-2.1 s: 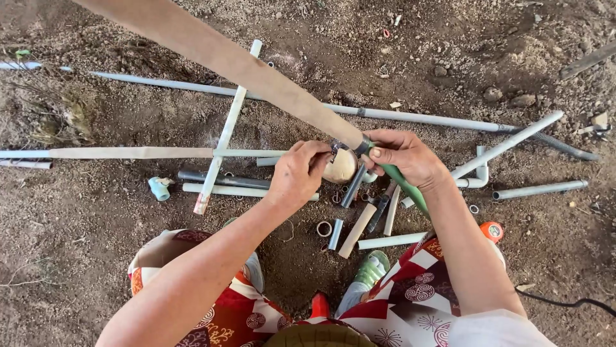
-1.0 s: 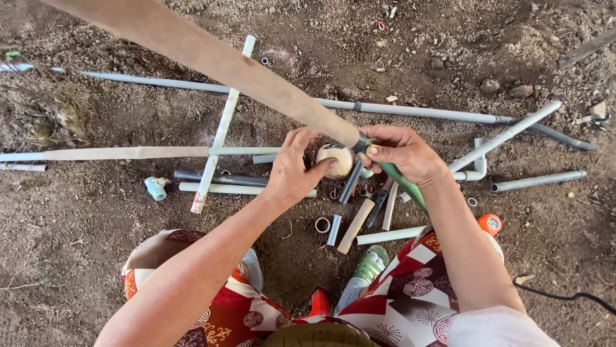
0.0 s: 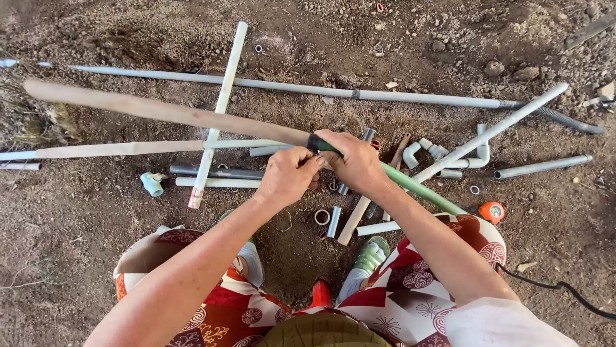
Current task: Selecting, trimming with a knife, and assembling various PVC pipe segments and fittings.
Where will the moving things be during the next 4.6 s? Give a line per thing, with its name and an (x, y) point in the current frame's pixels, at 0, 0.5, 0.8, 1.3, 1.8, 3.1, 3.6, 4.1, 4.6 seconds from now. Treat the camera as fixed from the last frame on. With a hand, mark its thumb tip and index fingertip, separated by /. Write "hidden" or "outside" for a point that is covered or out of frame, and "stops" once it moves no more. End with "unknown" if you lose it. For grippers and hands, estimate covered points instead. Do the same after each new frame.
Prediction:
wooden blade with green pipe handle: (284, 134) (287, 156) (290, 158) (286, 162) (287, 130) (301, 140) (280, 170) (272, 178) (281, 186)
black rubber strip: (314, 144) (306, 160) (305, 161) (306, 164) (313, 137) (317, 146) (306, 170) (302, 178) (299, 184)
left hand: (320, 161)/(320, 168) (302, 149)/(305, 162) (301, 147)/(303, 161) (300, 144)/(300, 158) (307, 156)/(301, 155) (313, 176)/(309, 161) (300, 172)/(293, 160) (285, 185)/(281, 178) (305, 202)/(293, 185)
right hand: (322, 153)/(316, 132) (310, 165)/(306, 156) (310, 164)/(307, 153) (312, 168)/(302, 164) (328, 145)/(316, 130) (324, 149)/(325, 132) (324, 166)/(317, 168) (332, 158)/(327, 166) (332, 157)/(332, 166)

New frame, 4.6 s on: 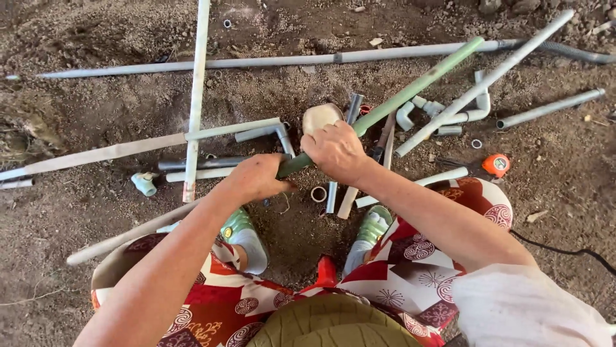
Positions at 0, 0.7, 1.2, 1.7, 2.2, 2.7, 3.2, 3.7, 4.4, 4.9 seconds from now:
wooden blade with green pipe handle: (265, 173) (257, 165) (251, 153) (259, 160) (260, 164) (252, 165) (264, 162) (273, 151) (419, 77) (420, 39)
black rubber strip: (283, 169) (271, 160) (274, 149) (277, 154) (273, 161) (272, 161) (286, 158) (300, 155) (367, 104) (429, 55)
left hand: (292, 186)/(279, 169) (284, 176)/(271, 153) (283, 164)/(271, 144) (277, 150)/(271, 151) (277, 149)/(271, 150) (288, 145)/(271, 160) (288, 158)/(276, 150) (290, 146)/(285, 144) (303, 165)/(301, 152) (347, 169)/(346, 170)
right hand: (313, 135)/(314, 145) (307, 137)/(314, 136) (310, 137)/(319, 132) (310, 136)/(318, 132) (311, 136)/(312, 134) (306, 137)/(314, 136) (308, 136)/(315, 133) (297, 158)/(302, 153) (399, 74)/(404, 69) (422, 69)/(428, 47)

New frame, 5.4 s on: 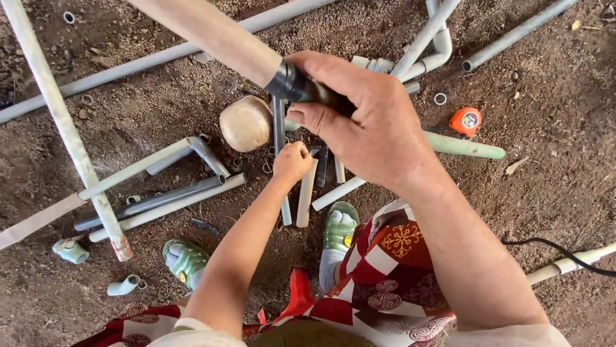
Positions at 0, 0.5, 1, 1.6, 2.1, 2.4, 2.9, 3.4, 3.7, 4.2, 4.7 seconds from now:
wooden blade with green pipe handle: (250, 56) (254, 45) (209, 53) (204, 59) (200, 80) (177, 72) (107, 155) (75, 230) (79, 217) (80, 212) (110, 171)
black rubber strip: (287, 81) (293, 73) (255, 82) (248, 81) (246, 96) (231, 91) (173, 167) (147, 225) (146, 214) (148, 213) (176, 182)
short black rubber scrap: (315, 151) (290, 195) (243, 216) stops
black rubber strip: hidden hidden hidden hidden hidden (228, 175) (185, 184) (173, 188) (164, 191) (147, 198) (157, 195)
left hand: (305, 157)/(302, 159) (285, 196)/(284, 191) (241, 197)/(239, 199) (240, 165)/(241, 166) (242, 164)/(240, 168) (223, 175)/(220, 180) (185, 196)/(180, 193) (150, 217)/(137, 210) (145, 209)/(136, 203) (128, 200)/(126, 194) (172, 177)/(139, 172)
right hand: (292, 115)/(277, 68) (294, 104)/(281, 68) (261, 109)/(244, 83) (260, 107)/(241, 75) (260, 118)/(237, 93) (248, 116)/(223, 80) (192, 193)/(171, 154) (165, 250)/(136, 214) (161, 237)/(139, 201) (161, 240)/(139, 198) (196, 205)/(167, 171)

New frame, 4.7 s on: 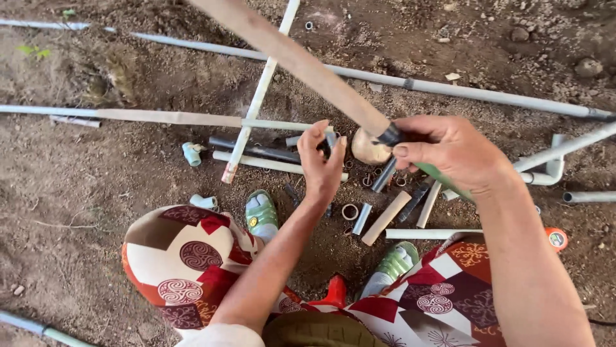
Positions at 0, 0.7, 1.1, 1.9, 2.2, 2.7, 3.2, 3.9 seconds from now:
wooden blade with green pipe handle: (358, 109) (342, 123) (339, 127) (324, 147) (343, 132) (338, 146) (337, 136) (371, 90)
black rubber strip: (390, 134) (377, 147) (372, 147) (362, 160) (380, 151) (374, 160) (372, 152) hidden
black rubber strip: (325, 147) hidden hidden (348, 123) (371, 137) (375, 147) (376, 145) (388, 126)
left hand: (342, 141)/(329, 126) (366, 151)/(367, 144) (363, 147)/(365, 152) (341, 134)/(346, 127) (361, 149)/(365, 145) (369, 148)/(376, 153) (366, 150)/(370, 149) (369, 146)/(370, 146)
right hand: (397, 151)/(383, 126) (382, 160)/(369, 139) (379, 164)/(370, 142) (377, 175)/(363, 152) (382, 167)/(372, 146) (381, 173)/(374, 159) (371, 164)/(367, 126) (407, 135)/(405, 107)

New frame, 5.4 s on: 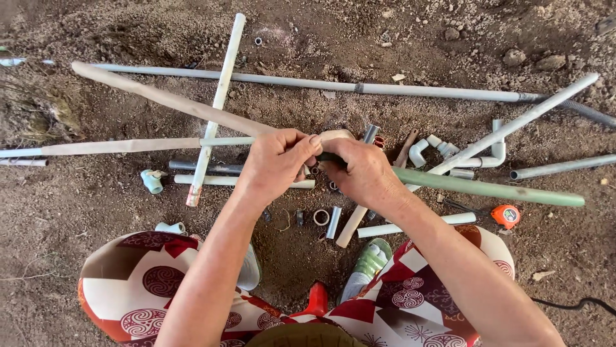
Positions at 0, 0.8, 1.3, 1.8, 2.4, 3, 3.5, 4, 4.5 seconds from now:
wooden blade with green pipe handle: (289, 143) (281, 166) (280, 167) (301, 124) (332, 108) (317, 111) (302, 118) (307, 128) (313, 115)
black rubber strip: (321, 156) (308, 171) (307, 173) (335, 141) (365, 133) (349, 134) (331, 136) (338, 149) (342, 140)
left hand: (316, 140)/(319, 153) (311, 144)/(309, 155) (312, 145)/(306, 154) (293, 123)/(295, 125) (340, 152)/(340, 138) (337, 152)/(341, 150) (332, 148)/(329, 151) (339, 158)/(332, 151) (327, 149)/(327, 148)
right hand: (327, 164)/(321, 152) (321, 183)/(315, 172) (317, 181)/(311, 163) (341, 158)/(337, 135) (375, 139)/(362, 131) (354, 146)/(351, 123) (340, 147)/(334, 126) (337, 162)/(328, 134) (340, 155)/(338, 124)

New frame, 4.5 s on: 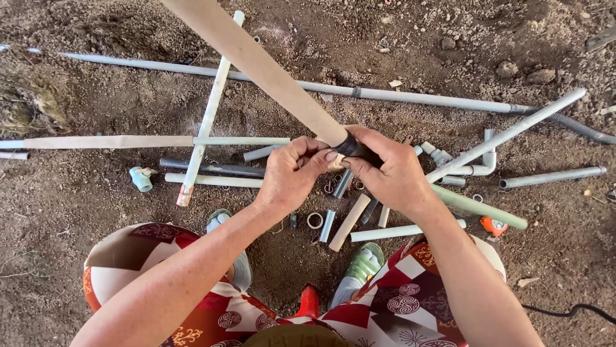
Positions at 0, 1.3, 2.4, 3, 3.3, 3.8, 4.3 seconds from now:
wooden blade with green pipe handle: (318, 120) (300, 145) (300, 152) (314, 151) (332, 154) (355, 152) (363, 151)
black rubber strip: (346, 146) (340, 153) (334, 160) hidden hidden hidden hidden
left hand: (331, 154)/(331, 153) (338, 167)/(333, 155) (335, 172)/(331, 163) (349, 170)/(338, 165) (327, 179)/(326, 165) (287, 145)/(284, 134) (261, 138)/(260, 130)
right hand: (343, 161)/(342, 130) (341, 165)/(331, 131) (338, 165)/(324, 138) (353, 149)/(337, 143) (362, 156)/(355, 146) (392, 167)/(393, 157) (398, 157)/(399, 158)

